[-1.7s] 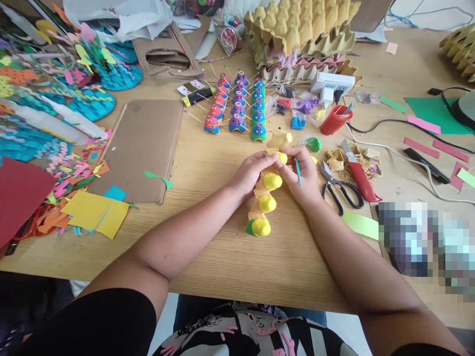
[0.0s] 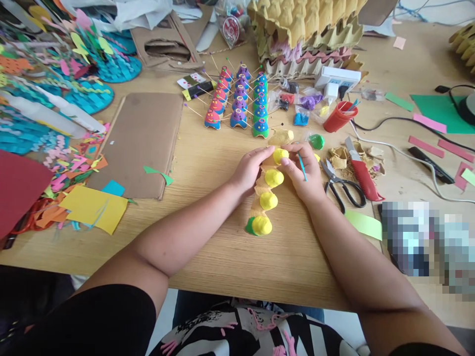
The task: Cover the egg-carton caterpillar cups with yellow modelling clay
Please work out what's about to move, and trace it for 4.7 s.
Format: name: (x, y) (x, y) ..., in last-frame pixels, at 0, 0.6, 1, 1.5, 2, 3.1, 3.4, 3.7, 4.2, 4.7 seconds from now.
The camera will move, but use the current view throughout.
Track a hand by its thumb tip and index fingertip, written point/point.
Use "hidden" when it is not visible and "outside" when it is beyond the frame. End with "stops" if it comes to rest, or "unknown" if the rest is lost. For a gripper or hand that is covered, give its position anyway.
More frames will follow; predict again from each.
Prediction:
left hand: (276, 143)/(279, 152) (273, 138)/(277, 152) (269, 141)/(277, 144) (271, 144)/(279, 146) (269, 143)/(278, 146) (267, 139)/(277, 148) (270, 141)/(279, 152) (270, 141)/(280, 151) (273, 145)/(281, 148) (274, 145)/(280, 150)
right hand: (279, 158)/(281, 152) (288, 153)/(284, 146) (275, 160)/(277, 147) (272, 162)/(277, 149) (275, 160)/(278, 147) (283, 153)/(293, 162) (280, 155)/(294, 163) (283, 154)/(293, 164) (286, 153)/(296, 164) (289, 151)/(297, 165)

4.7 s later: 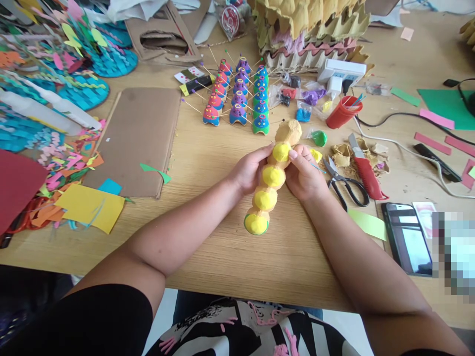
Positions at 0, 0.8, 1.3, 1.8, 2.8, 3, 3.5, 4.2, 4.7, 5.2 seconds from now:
thin blue sculpting tool: (312, 164) (314, 164) (307, 165) (303, 166) (299, 170) (299, 170) (302, 170) (303, 170) (307, 168) (310, 166)
right hand: (290, 148)/(298, 162) (294, 144)/(295, 159) (287, 150)/(295, 159) (281, 153)/(293, 160) (272, 160)/(277, 144) (271, 160)/(277, 145) (279, 154)/(279, 145) (280, 154)/(280, 146) (283, 153)/(283, 148) unknown

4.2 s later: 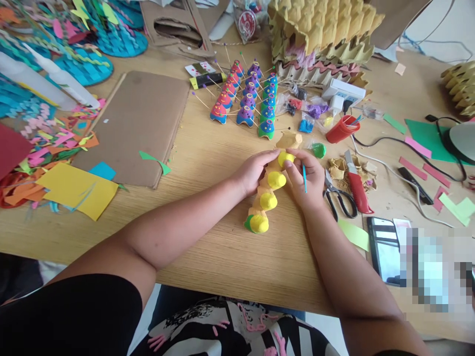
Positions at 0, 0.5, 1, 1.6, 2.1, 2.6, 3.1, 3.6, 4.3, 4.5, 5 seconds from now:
egg-carton strip with yellow clay: (273, 182) (276, 184) (276, 184) (273, 184) (270, 182) (278, 177) (284, 180) (285, 182) (282, 182) (282, 183) (278, 180)
thin blue sculpting tool: (304, 178) (308, 177) (311, 175) (314, 173) (316, 180) hidden hidden hidden hidden hidden hidden
left hand: (279, 149)/(285, 155) (285, 151)/(286, 159) (284, 151)/(287, 159) (283, 149)/(282, 158) (279, 149)/(287, 157) (284, 141)/(288, 153) (288, 149)/(287, 158) (290, 153)/(287, 162) (281, 154)/(281, 157) (280, 153)/(283, 153) (274, 151)/(281, 150)

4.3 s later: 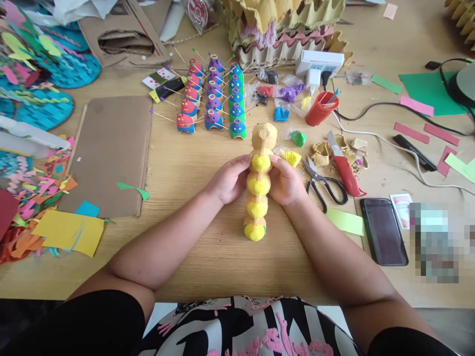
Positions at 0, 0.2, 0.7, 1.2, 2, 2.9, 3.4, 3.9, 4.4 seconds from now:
right hand: (269, 153)/(265, 160) (270, 152)/(264, 160) (269, 154)/(262, 162) (268, 153)/(261, 161) (263, 154)/(262, 164) (266, 152)/(264, 163) (265, 153)/(265, 164) (265, 156)/(262, 163) (260, 160)/(259, 163)

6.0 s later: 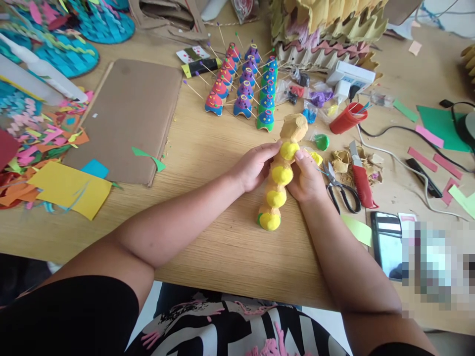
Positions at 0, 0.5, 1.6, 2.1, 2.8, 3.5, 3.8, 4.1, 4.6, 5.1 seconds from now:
left hand: (286, 133)/(286, 149) (284, 135)/(287, 147) (295, 151)/(285, 156) (292, 147)/(289, 157) (288, 139)/(288, 153) (286, 140)/(284, 153) (289, 143)/(286, 155) (289, 143)/(283, 157) (291, 141)/(286, 156) (294, 145)/(285, 156)
right hand: (296, 147)/(288, 154) (294, 150)/(286, 152) (306, 140)/(289, 151) (309, 137)/(287, 150) (303, 141)/(284, 150) (295, 146)/(285, 152) (299, 144)/(285, 152) (297, 145)/(287, 155) (293, 148)/(290, 156) (290, 148)/(290, 155)

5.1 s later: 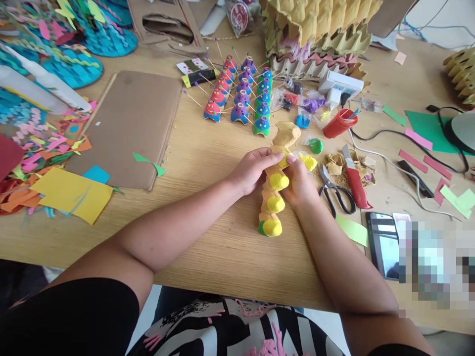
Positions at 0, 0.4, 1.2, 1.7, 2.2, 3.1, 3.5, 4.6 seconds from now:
left hand: (288, 149)/(280, 160) (288, 149)/(281, 160) (283, 147)/(280, 159) (289, 147)/(281, 160) (290, 149)/(281, 160) (286, 144)/(279, 153) (283, 141)/(283, 153) (281, 143)/(280, 152)
right hand: (284, 152)/(285, 159) (288, 150)/(281, 157) (286, 151)/(280, 160) (291, 146)/(278, 155) (294, 141)/(278, 155) (291, 148)/(282, 152) stops

